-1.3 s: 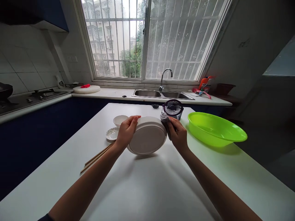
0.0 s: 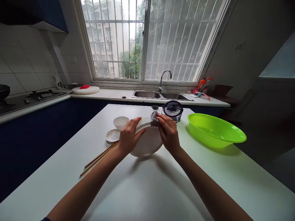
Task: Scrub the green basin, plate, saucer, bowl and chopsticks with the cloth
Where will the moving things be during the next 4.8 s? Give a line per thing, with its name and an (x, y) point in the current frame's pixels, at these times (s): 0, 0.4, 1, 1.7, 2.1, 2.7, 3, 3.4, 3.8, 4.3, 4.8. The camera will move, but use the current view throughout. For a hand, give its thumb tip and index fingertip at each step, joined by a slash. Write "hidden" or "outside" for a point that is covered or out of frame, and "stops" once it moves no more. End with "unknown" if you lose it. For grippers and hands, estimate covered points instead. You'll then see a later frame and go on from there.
large white plate: (146, 138) (145, 137) (145, 136) (143, 133) (143, 133) (147, 131) (148, 133) (148, 134) (148, 134) (147, 133) (146, 133)
gray cloth: (156, 119) (165, 128) (162, 126) (165, 131) (164, 132) (165, 129) (162, 130) (159, 131) (158, 129) (161, 129) (163, 127)
left hand: (145, 128)/(142, 118) (142, 127)/(138, 118) (138, 128)/(135, 119) (133, 128)/(128, 120) (132, 128)/(128, 121) (134, 130)/(134, 119) (143, 133)/(142, 118) (146, 133)/(145, 119) (146, 133)/(144, 121) (141, 131)/(140, 118) (136, 127)/(134, 118)
right hand: (159, 124)/(154, 117) (167, 131)/(164, 124) (161, 133)/(162, 123) (158, 136)/(164, 128) (159, 134)/(163, 125) (161, 133)/(164, 125) (161, 135)/(160, 127) (160, 136)/(157, 128) (160, 136)/(156, 127) (162, 135)/(159, 126) (165, 134)/(162, 124)

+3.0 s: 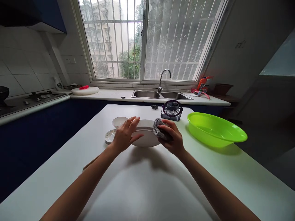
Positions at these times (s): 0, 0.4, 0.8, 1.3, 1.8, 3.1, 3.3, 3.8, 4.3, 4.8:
left hand: (142, 133)/(140, 118) (145, 134)/(143, 119) (144, 133)/(142, 120) (139, 131)/(138, 118) (134, 127)/(132, 118) (143, 133)/(142, 119) (143, 133)/(141, 120) (141, 131)/(139, 119) (136, 127)/(134, 118) (130, 125)/(128, 119)
right hand: (159, 135)/(158, 127) (158, 136)/(155, 128) (159, 136)/(154, 127) (161, 135)/(157, 126) (164, 134)/(161, 124) (156, 137)/(150, 129) (155, 138)/(150, 128) (157, 135)/(152, 128) (160, 133)/(156, 125) (161, 133)/(158, 124)

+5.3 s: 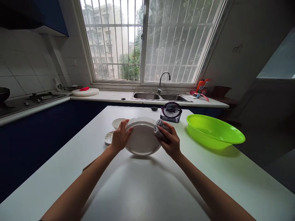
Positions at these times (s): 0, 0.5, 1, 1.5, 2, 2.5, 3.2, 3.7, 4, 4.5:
large white plate: (142, 136) (142, 138) (142, 137) (141, 136) (141, 136) (138, 135) (139, 138) (141, 140) (141, 142) (141, 144)
gray cloth: (160, 130) (154, 132) (155, 130) (157, 129) (159, 130) (157, 136) (156, 139) stops
left hand: (132, 127)/(129, 121) (142, 133)/(141, 120) (141, 133)/(139, 121) (137, 129)/(135, 119) (131, 125)/(129, 118) (127, 123)/(125, 119) (127, 125)/(125, 123) (137, 137)/(128, 123) (137, 153)/(128, 124) (134, 166)/(129, 126)
right hand: (158, 135)/(158, 126) (156, 137)/(151, 130) (155, 138)/(152, 128) (157, 136)/(154, 128) (158, 135)/(157, 127) (156, 137)/(155, 130) stops

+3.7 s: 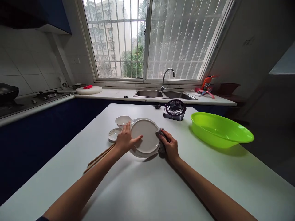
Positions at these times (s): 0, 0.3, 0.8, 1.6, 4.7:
large white plate: (145, 138) (144, 139) (145, 141) (144, 141) (139, 142)
gray cloth: (161, 139) (161, 139) (160, 139) (156, 135) (137, 135)
left hand: (141, 135)/(131, 121) (140, 151)/(131, 121) (138, 163)/(132, 123) (141, 152)/(131, 123) (136, 141)/(132, 131)
right hand: (159, 135)/(160, 130) (159, 135)/(159, 130) (158, 135)/(158, 130) (154, 136)/(153, 132) (134, 134)/(129, 129)

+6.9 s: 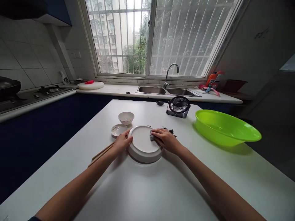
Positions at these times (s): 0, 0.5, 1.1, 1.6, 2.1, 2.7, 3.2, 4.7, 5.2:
large white plate: (145, 143) (145, 144) (145, 145) (145, 145) (144, 146) (145, 143) (139, 140) (153, 127) (158, 127)
gray cloth: (158, 136) (145, 132) (147, 144) (158, 138) (146, 137) (154, 152) (168, 155) (174, 164) (174, 164)
left hand: (132, 137)/(135, 132) (133, 138)/(137, 134) (133, 138)/(137, 133) (133, 138)/(137, 134) (132, 138)/(137, 132) (132, 135)/(132, 129) (129, 130)/(127, 125) (138, 116)/(134, 111) (144, 123)/(142, 119)
right hand: (155, 138)/(149, 135) (141, 133)/(136, 131) (146, 148)/(139, 145) (156, 140)/(149, 137) (144, 139)/(138, 137) (155, 155)/(147, 153) (167, 156)/(160, 154) (156, 137)/(156, 131) (169, 123)/(169, 117)

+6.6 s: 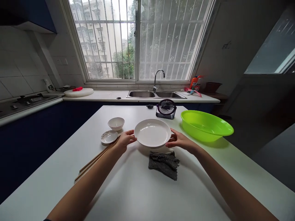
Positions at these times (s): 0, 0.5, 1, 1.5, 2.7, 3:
large white plate: (153, 133) (166, 131) (173, 132) stops
left hand: (137, 139)/(136, 131) (152, 133)/(152, 127) (158, 124)/(157, 124) (160, 132)/(156, 125) (146, 126)/(147, 123) (125, 124)/(127, 123)
right hand: (166, 145)/(162, 130) (179, 143)/(176, 134) (186, 144)/(182, 137) (185, 145)/(183, 140) (186, 140)/(187, 137) (175, 135)/(177, 132)

